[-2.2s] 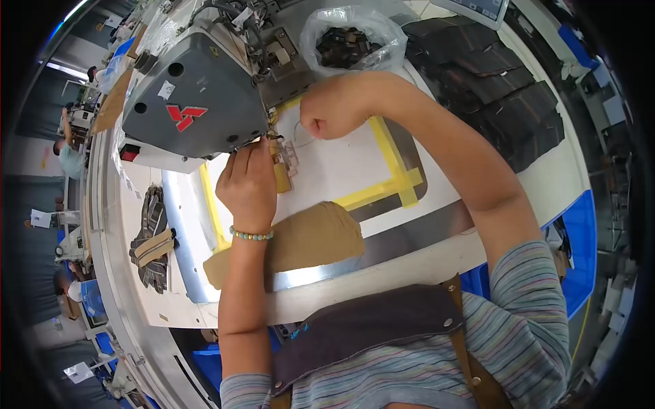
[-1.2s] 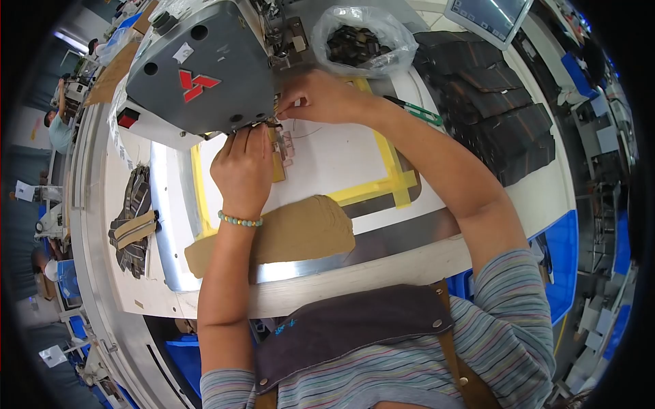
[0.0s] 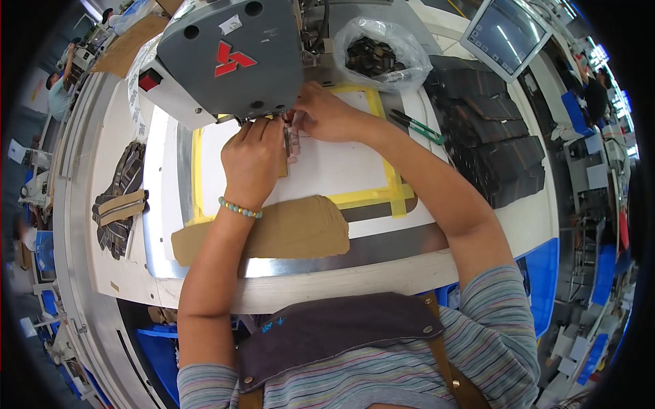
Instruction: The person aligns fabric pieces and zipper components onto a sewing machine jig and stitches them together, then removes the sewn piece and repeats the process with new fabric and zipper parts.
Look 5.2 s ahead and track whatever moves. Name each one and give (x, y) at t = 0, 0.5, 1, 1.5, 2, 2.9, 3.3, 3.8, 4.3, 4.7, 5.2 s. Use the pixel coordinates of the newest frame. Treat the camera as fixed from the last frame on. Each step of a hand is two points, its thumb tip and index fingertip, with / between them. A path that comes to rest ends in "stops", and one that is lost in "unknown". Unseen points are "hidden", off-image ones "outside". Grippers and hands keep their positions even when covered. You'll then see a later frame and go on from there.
tan fabric strip: (268, 228) (268, 228) (268, 228) (268, 228) (268, 228) (268, 228) (268, 228) (268, 228) (268, 228) (268, 228) (256, 222)
left hand: (279, 126)/(276, 123) (280, 127)/(277, 122) (295, 142)/(289, 132) (214, 208)/(210, 197) (241, 225)/(240, 203) (256, 224)/(253, 199) (261, 226)/(247, 210) (248, 205)/(239, 189) (258, 222)/(253, 199) (251, 218)/(242, 197) (264, 208)/(258, 200)
right hand: (296, 126)/(291, 120) (303, 122)/(298, 119) (375, 145)/(373, 150) (492, 98)/(508, 86) (482, 87)/(502, 79) (490, 101)/(497, 89) (426, 370)/(421, 368) (429, 387)/(423, 380) (406, 294)/(397, 286) (322, 187)/(311, 150) (319, 159)/(316, 133)

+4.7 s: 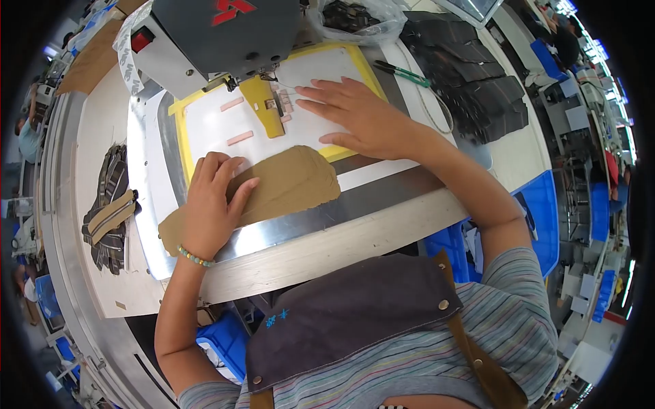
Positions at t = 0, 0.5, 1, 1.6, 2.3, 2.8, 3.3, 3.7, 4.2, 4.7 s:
tan fabric strip: (261, 184) (260, 184) (262, 180) (258, 194) (225, 142) (226, 141) (227, 141) (227, 143) (201, 144) (211, 142)
left hand: (253, 185)/(240, 164) (265, 172)/(258, 164) (260, 173)/(256, 168) (259, 175)/(252, 173) (243, 123)/(243, 122) (236, 111)/(236, 112) (238, 110)/(239, 110) (237, 111)/(237, 110) (230, 154)/(227, 121) (226, 169)/(212, 132)
right hand: (323, 137)/(305, 103) (316, 109)/(308, 87) (293, 163)/(283, 152) (302, 164)/(294, 140) (302, 112)/(296, 75) (310, 91)/(304, 74) (314, 89)/(304, 72) (303, 128)/(285, 113) stops

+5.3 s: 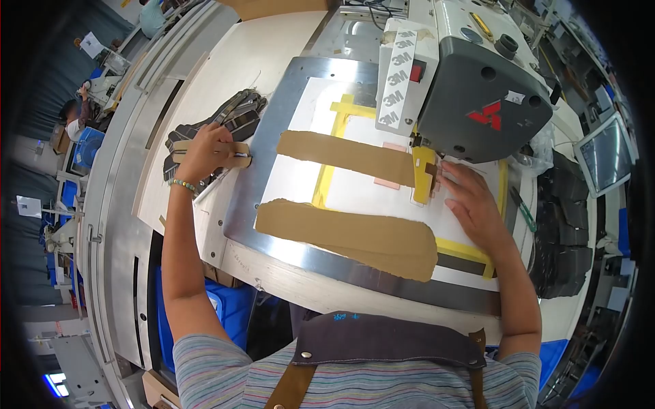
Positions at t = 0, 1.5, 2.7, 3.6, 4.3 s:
plaid zipper panel with tan backing: (211, 153) (358, 236) (346, 163) (384, 161) (372, 155)
left hand: (224, 152)/(228, 142) (378, 235)/(377, 227) (347, 147)/(338, 148) (385, 155)/(392, 143) (385, 198)/(404, 168)
right hand: (449, 203)/(442, 178) (430, 254)/(421, 226) (429, 218)/(427, 185) (436, 211)/(432, 188) (438, 213)/(436, 188)

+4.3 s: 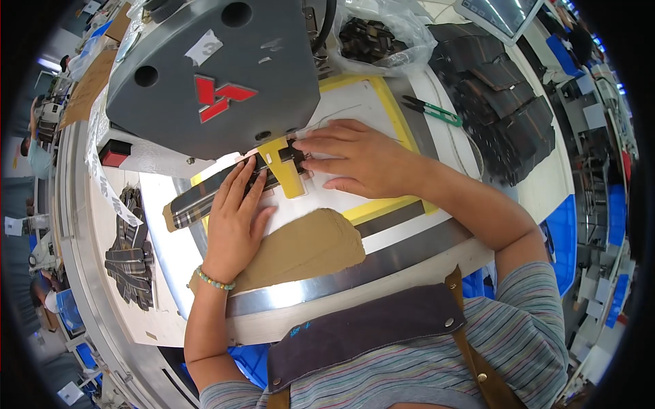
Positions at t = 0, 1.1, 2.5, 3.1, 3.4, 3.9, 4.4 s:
plaid zipper panel with tan backing: (223, 187) (219, 188) (214, 186) (217, 183) (216, 184) (214, 184) (210, 202)
right hand: (327, 188)/(307, 166) (330, 191)/(306, 168) (325, 191)/(306, 165) (331, 182)/(310, 159) (330, 189)/(309, 168) (327, 189)/(309, 167) (356, 93)/(347, 76)

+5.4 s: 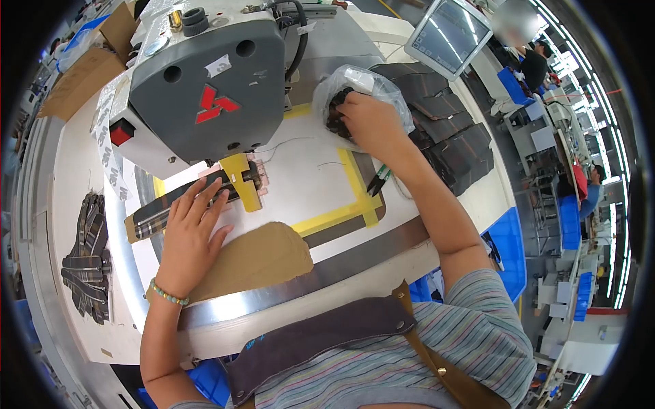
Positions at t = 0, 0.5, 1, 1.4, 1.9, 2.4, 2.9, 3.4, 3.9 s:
small plaid fabric tab: hidden (283, 205) (273, 212) (262, 210) (242, 177) (248, 173) (250, 174) (257, 166) (257, 166)
left hand: (224, 228)/(224, 193) (275, 218)/(279, 196) (256, 220)/(260, 210) (248, 223)/(251, 206) (235, 210)/(235, 183) (240, 216)/(242, 180) (244, 215)/(240, 177) (244, 216)/(243, 179) (244, 196)/(243, 161)
right hand: (344, 118)/(341, 109) (297, 210)/(301, 204) (322, 224)/(315, 210) (291, 217)/(278, 209) (267, 188)/(259, 183) (266, 187)/(260, 181) (274, 189)/(260, 179) (278, 179)/(269, 151) (277, 162)/(274, 135)

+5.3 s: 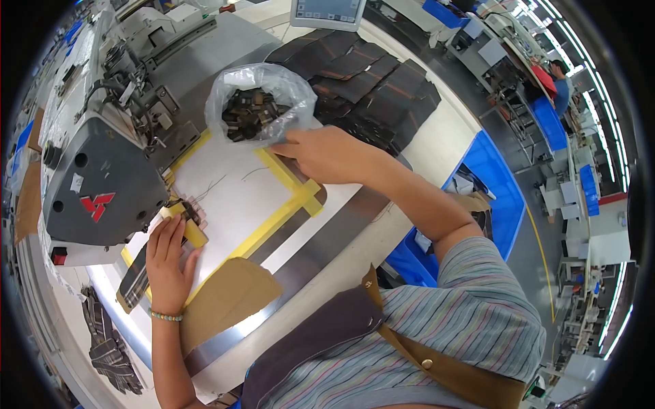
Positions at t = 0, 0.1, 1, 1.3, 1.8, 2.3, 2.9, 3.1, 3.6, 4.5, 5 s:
dark fabric strip: hidden hidden (339, 90) (329, 79) (260, 169) (242, 179) (244, 178) (241, 168) (247, 161) (248, 152) (258, 146)
clear plastic bag of fabric tabs: (259, 106) (252, 98) (236, 93) stops
left hand: (195, 252)/(180, 222) (194, 252)/(181, 221) (229, 269)/(224, 244) (225, 263)/(222, 238) (224, 241)/(234, 245) (195, 244)/(185, 222) (207, 248)/(193, 219) (208, 247)/(193, 220) (207, 247)/(191, 220) (183, 250)/(176, 220) (184, 248)/(175, 221)
right hand: (301, 162)/(277, 150) (294, 152)/(272, 138) (335, 78)/(341, 76) (326, 67)/(331, 67) (224, 229)/(214, 213) (196, 197)/(199, 189) (196, 197)/(198, 182) (192, 194)/(187, 182) (233, 201)/(208, 216) (227, 199)/(202, 218) (226, 199)/(202, 218)

